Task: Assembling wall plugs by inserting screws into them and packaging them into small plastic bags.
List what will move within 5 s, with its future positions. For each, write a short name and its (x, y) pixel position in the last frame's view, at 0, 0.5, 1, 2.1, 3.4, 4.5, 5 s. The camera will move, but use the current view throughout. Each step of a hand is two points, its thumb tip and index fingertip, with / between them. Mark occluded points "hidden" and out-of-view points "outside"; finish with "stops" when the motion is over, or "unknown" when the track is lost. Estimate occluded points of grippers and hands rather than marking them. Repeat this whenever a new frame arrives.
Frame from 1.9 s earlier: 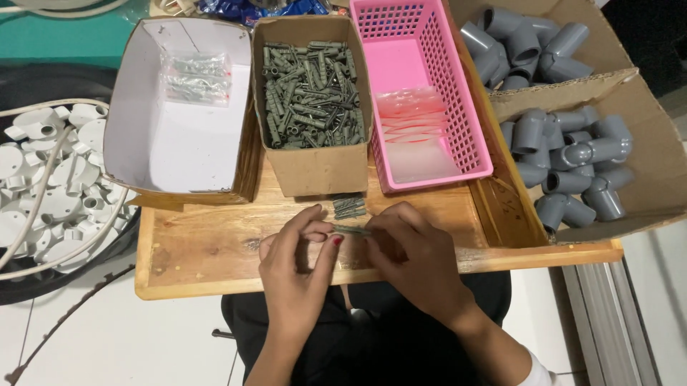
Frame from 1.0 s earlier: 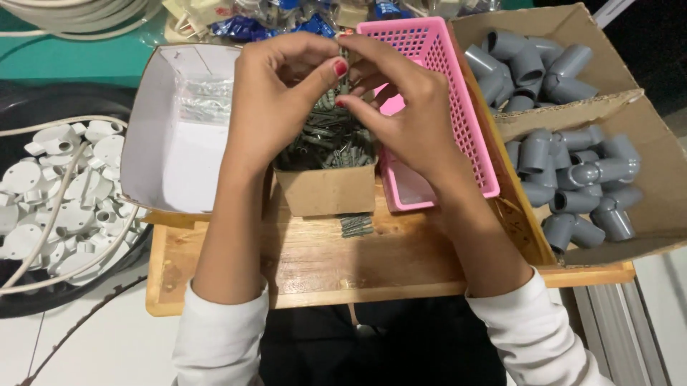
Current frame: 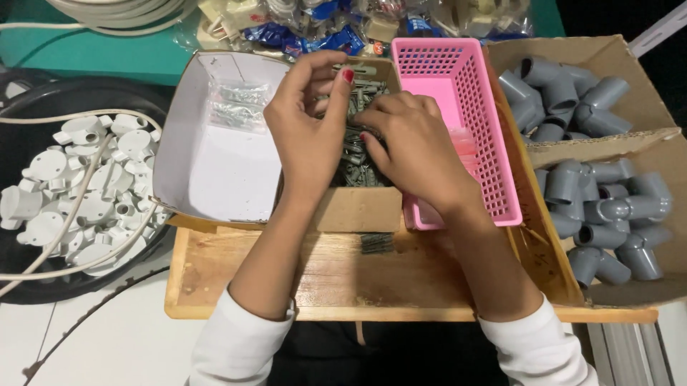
grey-green plastic wall plug: (350, 68) (344, 63) (335, 65) (381, 94) (389, 103) (385, 104) (385, 115)
silver metal screw: hidden hidden (349, 128) (411, 104) (419, 105) (416, 108) (409, 124)
left hand: (345, 72)/(348, 62) (332, 71)/(331, 61) (322, 70)/(323, 60) (371, 99)/(376, 86) (401, 110)/(403, 96) (396, 111)/(403, 99) (401, 127)/(406, 113)
right hand: (364, 136)/(356, 123) (342, 144)/(348, 145) (355, 121)/(348, 116) (431, 114)/(429, 106) (437, 105)/(435, 92) (418, 112)/(411, 99) (421, 120)/(418, 157)

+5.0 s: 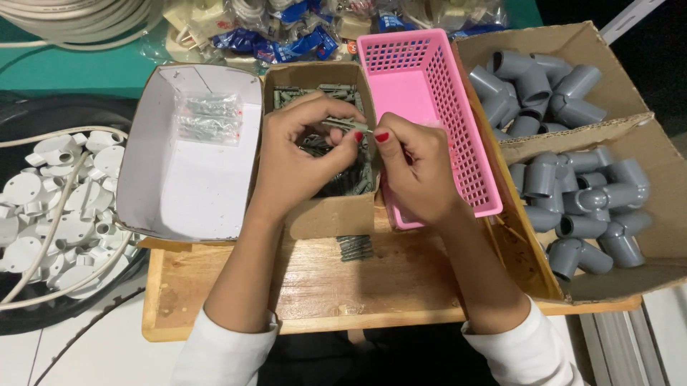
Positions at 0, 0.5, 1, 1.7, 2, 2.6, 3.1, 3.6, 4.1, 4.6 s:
grey-green plastic wall plug: (343, 123) (336, 113) (349, 122) (352, 125) (338, 112) (349, 123) (361, 131) (402, 213) (429, 267) hidden
silver metal screw: (369, 131) (369, 116) (376, 125) (384, 129) (371, 127) (373, 137) (384, 138) hidden hidden hidden
left hand: (361, 134)/(364, 120) (351, 120)/(356, 109) (362, 128)/(369, 116) (368, 131)/(372, 119) (354, 121)/(361, 114) (365, 136)/(375, 123) (380, 143)/(386, 131) (456, 253)/(445, 256) (436, 232)/(437, 205) (385, 263)/(383, 254)
right hand: (379, 126)/(384, 163) (374, 119)/(369, 107) (378, 125)/(370, 128) (400, 107)/(382, 129) (365, 130)/(367, 122) (380, 134)/(372, 165) (393, 131)/(381, 151) (460, 278)/(452, 273) (431, 275)/(436, 266) (377, 275)/(371, 264)

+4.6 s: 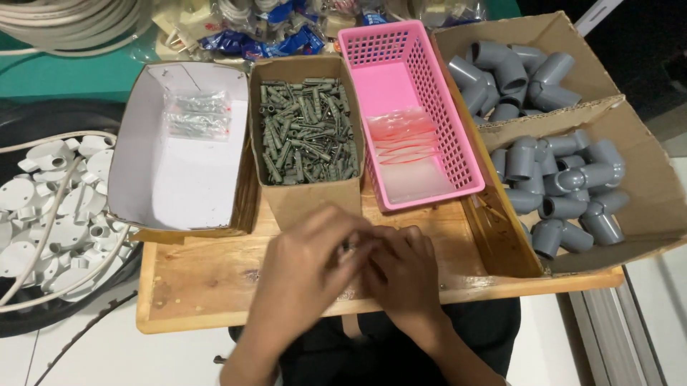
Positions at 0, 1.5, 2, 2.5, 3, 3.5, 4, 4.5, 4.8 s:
grey-green plastic wall plug: (348, 246) (302, 75) (276, 72) (275, 70) (273, 69) (274, 71) (270, 67) (303, 76) (307, 73)
silver metal screw: hidden hidden hidden hidden hidden hidden (313, 133) (343, 65) (344, 64)
left hand: (369, 240)/(367, 231) (303, 77)/(292, 68) (291, 77)/(285, 69) (288, 76)/(282, 69) (287, 75)/(282, 69) (289, 76)/(284, 70) (276, 71)/(273, 65) (300, 80)/(295, 73) (293, 77)/(295, 72)
right hand: (366, 259)/(360, 248) (336, 142)/(321, 141) (326, 144)/(327, 147) (336, 142)/(314, 141) (332, 154)/(335, 141) (325, 154)/(319, 149) (322, 135)/(308, 124) (340, 67)/(361, 49) (346, 61)/(364, 56)

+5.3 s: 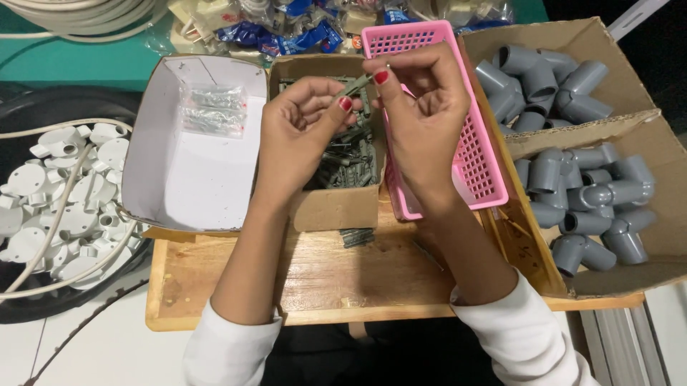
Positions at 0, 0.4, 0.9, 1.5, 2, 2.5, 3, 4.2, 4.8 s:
grey-green plastic wall plug: (350, 89) (338, 88) (306, 76) (306, 77) (298, 81) (320, 95) (305, 91) (313, 94) (313, 93)
silver metal screw: (379, 71) (371, 71) (331, 100) (339, 89) (329, 103) (350, 106) (338, 101) (337, 110) (336, 108)
left hand: (350, 104)/(351, 95) (344, 97)/(338, 88) (315, 85)/(309, 92) (319, 86)/(316, 89) (303, 91)/(301, 103) (330, 100)/(336, 94) (310, 94)/(319, 92) (311, 104)/(328, 99) (311, 104)/(328, 101)
right hand: (378, 65)/(391, 66) (372, 73)/(385, 59) (341, 105)/(337, 97) (349, 101)/(344, 91) (344, 107)/(338, 102) (364, 106)/(359, 128) (349, 107)/(344, 100) (344, 114)/(345, 130) (343, 111)/(340, 123)

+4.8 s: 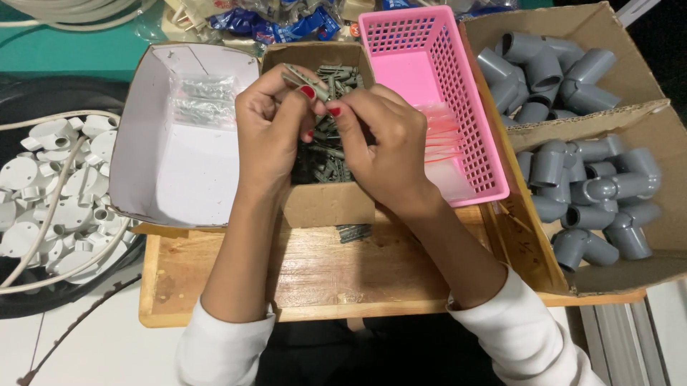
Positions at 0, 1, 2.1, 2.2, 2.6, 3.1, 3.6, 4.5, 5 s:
grey-green plastic wall plug: (306, 83) (429, 259) hidden hidden hidden hidden (414, 246) stops
silver metal screw: (330, 99) (452, 270) hidden hidden hidden hidden (431, 261) stops
grey-green plastic wall plug: (355, 237) (355, 237) (355, 237) (358, 241) (364, 263) (348, 306) (344, 77) (298, 63) (285, 58)
left hand: (304, 94)/(323, 91) (425, 272)/(439, 260) (345, 267)/(359, 250) (339, 268)/(355, 250) (360, 275)/(359, 256) (355, 312)/(351, 299) (349, 90)/(344, 84) (302, 71)/(298, 70) (286, 67)/(285, 66)
right hand: (338, 102)/(335, 114) (441, 279)/(438, 253) (386, 265)/(375, 248) (373, 264)/(361, 243) (376, 272)/(369, 257) (375, 312)/(362, 296) (352, 105)/(336, 63) (346, 131)/(320, 118) (341, 146)/(329, 142)

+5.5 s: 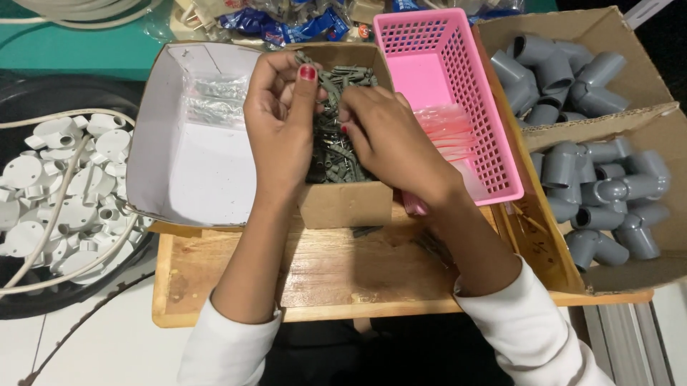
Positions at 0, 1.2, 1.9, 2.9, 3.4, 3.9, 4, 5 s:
grey-green plastic wall plug: (305, 60) (366, 90) (329, 77) (324, 95) (350, 88) (323, 74) (325, 74) (329, 76)
silver metal screw: hidden (391, 63) (363, 85) (355, 88) (381, 80) (364, 75) (365, 76) (364, 81)
left hand: (311, 69)/(308, 66) (365, 101)/(347, 96) (352, 88)/(329, 43) (347, 88)/(325, 68) (362, 94)/(329, 45) (330, 77)/(326, 67) (332, 80)/(331, 69) (338, 84)/(338, 72)
right hand: (354, 123)/(347, 121) (390, 62)/(404, 46) (373, 79)/(367, 96) (366, 86)/(358, 86) (394, 67)/(390, 113) (371, 78)/(367, 71) (375, 75)/(368, 73) (371, 85)/(364, 96)

